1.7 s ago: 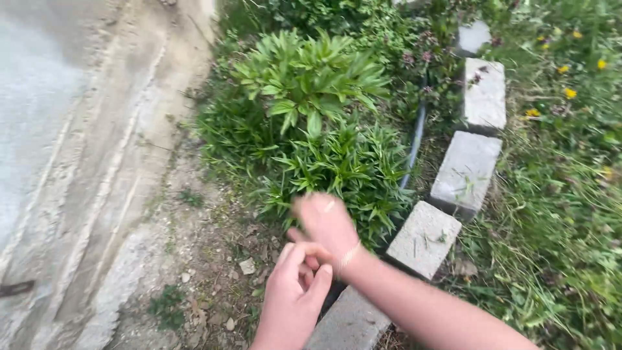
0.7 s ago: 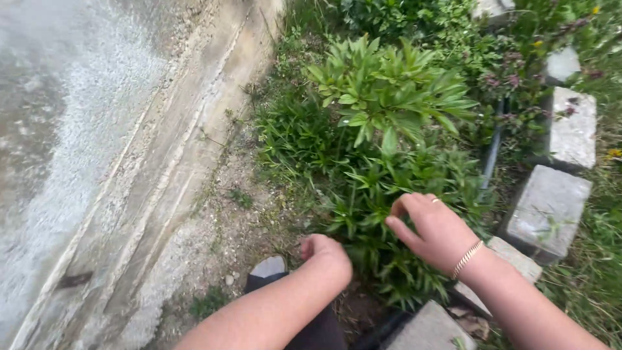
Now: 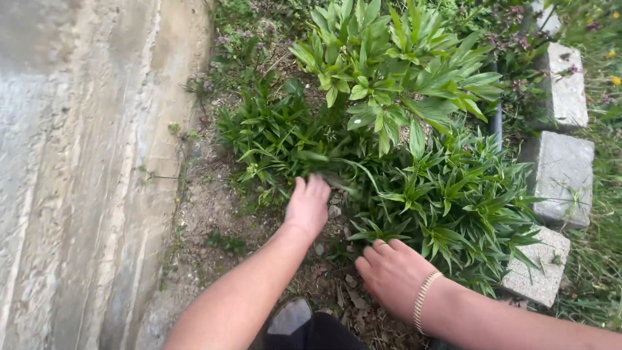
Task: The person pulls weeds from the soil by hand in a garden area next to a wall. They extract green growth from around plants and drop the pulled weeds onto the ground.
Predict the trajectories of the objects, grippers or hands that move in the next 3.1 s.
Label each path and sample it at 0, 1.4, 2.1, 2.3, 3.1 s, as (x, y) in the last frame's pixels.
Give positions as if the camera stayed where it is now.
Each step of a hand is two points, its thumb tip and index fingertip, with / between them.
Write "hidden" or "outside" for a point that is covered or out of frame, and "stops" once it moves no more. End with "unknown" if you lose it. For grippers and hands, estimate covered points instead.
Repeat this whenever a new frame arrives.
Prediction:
bunch of long-bladed green weeds: (348, 248) (323, 222) (316, 229) (323, 216) (323, 215)
left hand: (318, 219)/(318, 191) (305, 190)/(307, 177) (310, 250)/(305, 249) (307, 219)/(304, 206) (302, 176)/(311, 150)
right hand: (361, 285)/(369, 274) (326, 225)/(330, 239) (325, 227)/(314, 208) (332, 214)/(332, 203) (331, 210)/(329, 223)

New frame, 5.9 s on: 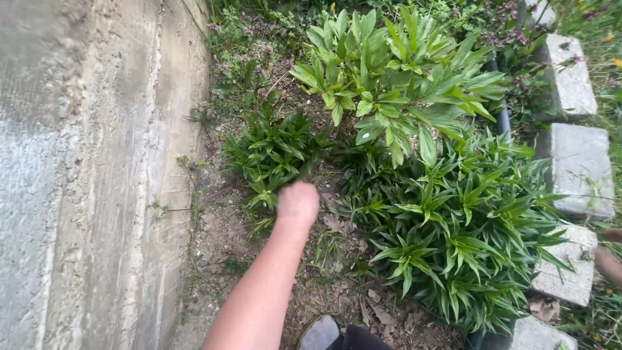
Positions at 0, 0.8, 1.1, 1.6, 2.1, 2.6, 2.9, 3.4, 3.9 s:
clump of small leafy weeds: hidden hidden hidden (248, 221) (299, 221) (295, 262) (283, 274) (212, 219) (174, 247)
left hand: (313, 201)/(309, 208) (318, 256)/(328, 275) (301, 236)/(278, 207) (271, 243)/(267, 241) (305, 206)/(307, 235) (315, 271)/(292, 269) (295, 286)/(296, 286) (225, 227)/(223, 210) (185, 283)/(186, 240)
right hand: (555, 247)/(562, 229) (453, 303)/(449, 283) (444, 314)/(440, 292) (443, 315)/(438, 294) (438, 314)/(433, 297) (442, 312)/(436, 295) (444, 310)/(436, 292) (440, 298)/(433, 288) (437, 305)/(434, 294)

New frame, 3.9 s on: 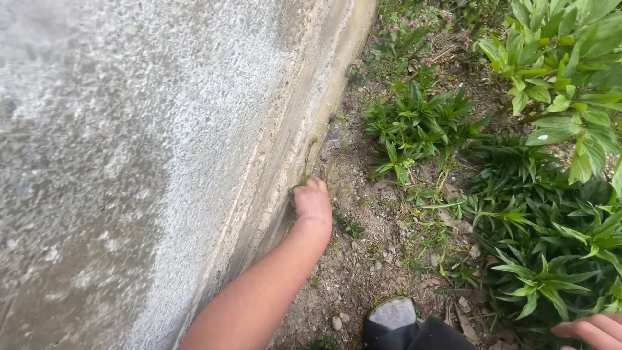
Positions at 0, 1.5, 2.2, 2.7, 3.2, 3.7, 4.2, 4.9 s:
clump of small leafy weeds: (304, 181) (303, 208) (374, 149) (374, 161) (478, 192) (446, 177) (460, 160) (455, 232)
left hand: (304, 213)/(314, 178) (319, 214)/(311, 199) (376, 157)/(369, 151) (377, 171)/(372, 160) (447, 219)/(422, 170) (457, 283)/(450, 274) (444, 262)/(446, 249) (468, 260)/(450, 254)
right hand: (555, 345)/(550, 332) (559, 342)/(553, 334) (522, 326)/(527, 314) (387, 116)/(388, 148) (484, 197)/(483, 194) (433, 183)/(447, 199) (451, 164)/(459, 164) (444, 254)/(453, 252)

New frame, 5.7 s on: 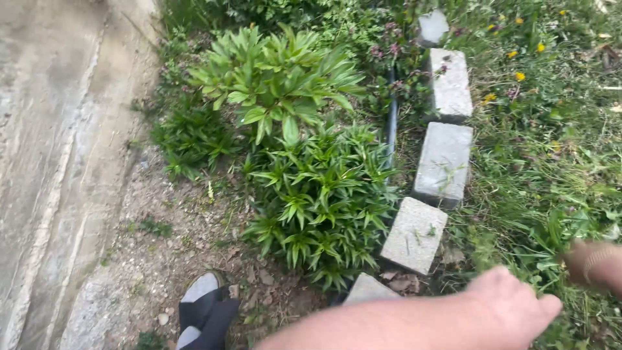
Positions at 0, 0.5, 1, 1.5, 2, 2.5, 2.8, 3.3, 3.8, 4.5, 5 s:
clump of small leafy weeds: (483, 251) (421, 273) hidden hidden hidden hidden hidden hidden hidden hidden hidden
left hand: outside/(534, 319) (369, 160)/(370, 162) (341, 146)/(337, 150) (341, 192)/(343, 184) (340, 151)/(334, 156) (359, 201)/(381, 207) (368, 225)/(387, 203) (330, 232)/(350, 229) (416, 274)/(415, 236) (453, 312)/(457, 295) (354, 266)/(335, 262)
right hand: (570, 284)/(553, 260) (343, 122)/(360, 118) (323, 199)/(321, 172) (355, 138)/(359, 141) (329, 212)/(319, 185) (410, 160)/(414, 145) (387, 165)/(394, 175) (401, 194)/(416, 180) (395, 188)/(397, 186) (407, 189)/(417, 194) (462, 204)/(459, 198)

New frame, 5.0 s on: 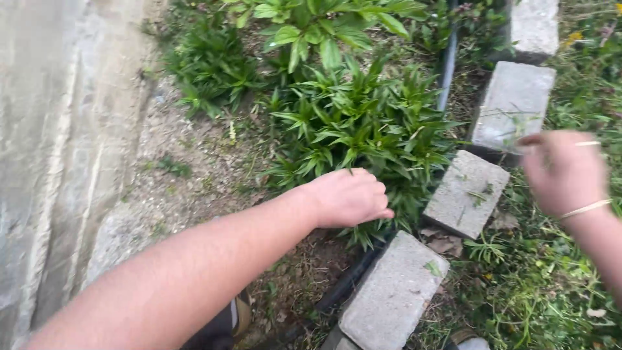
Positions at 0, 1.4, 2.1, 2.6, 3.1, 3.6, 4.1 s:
left hand: (394, 213)/(370, 209) (280, 249)/(277, 250) (270, 236)/(268, 242) (258, 165)/(242, 162) (245, 145)/(247, 150) (229, 130)/(220, 141) (234, 143)/(236, 153)
right hand: (528, 155)/(523, 149) (299, 199)/(284, 187) (336, 259)/(335, 255) (458, 266)/(470, 254) (255, 149)/(267, 137) (252, 154)/(263, 153) (263, 171)/(277, 167)

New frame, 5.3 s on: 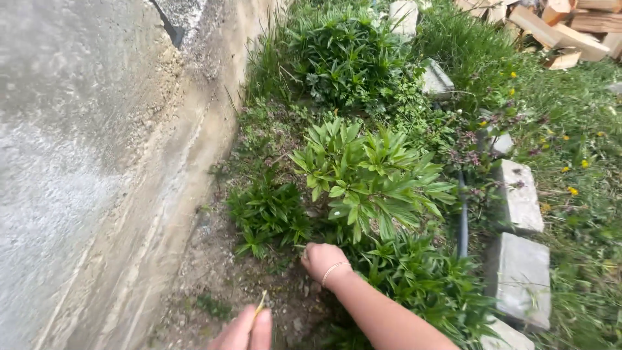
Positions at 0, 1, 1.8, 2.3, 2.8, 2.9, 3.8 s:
pale yellow-green weed sprig: (260, 304) outside hidden hidden hidden hidden hidden
right hand: (305, 258)/(314, 259) outside unknown

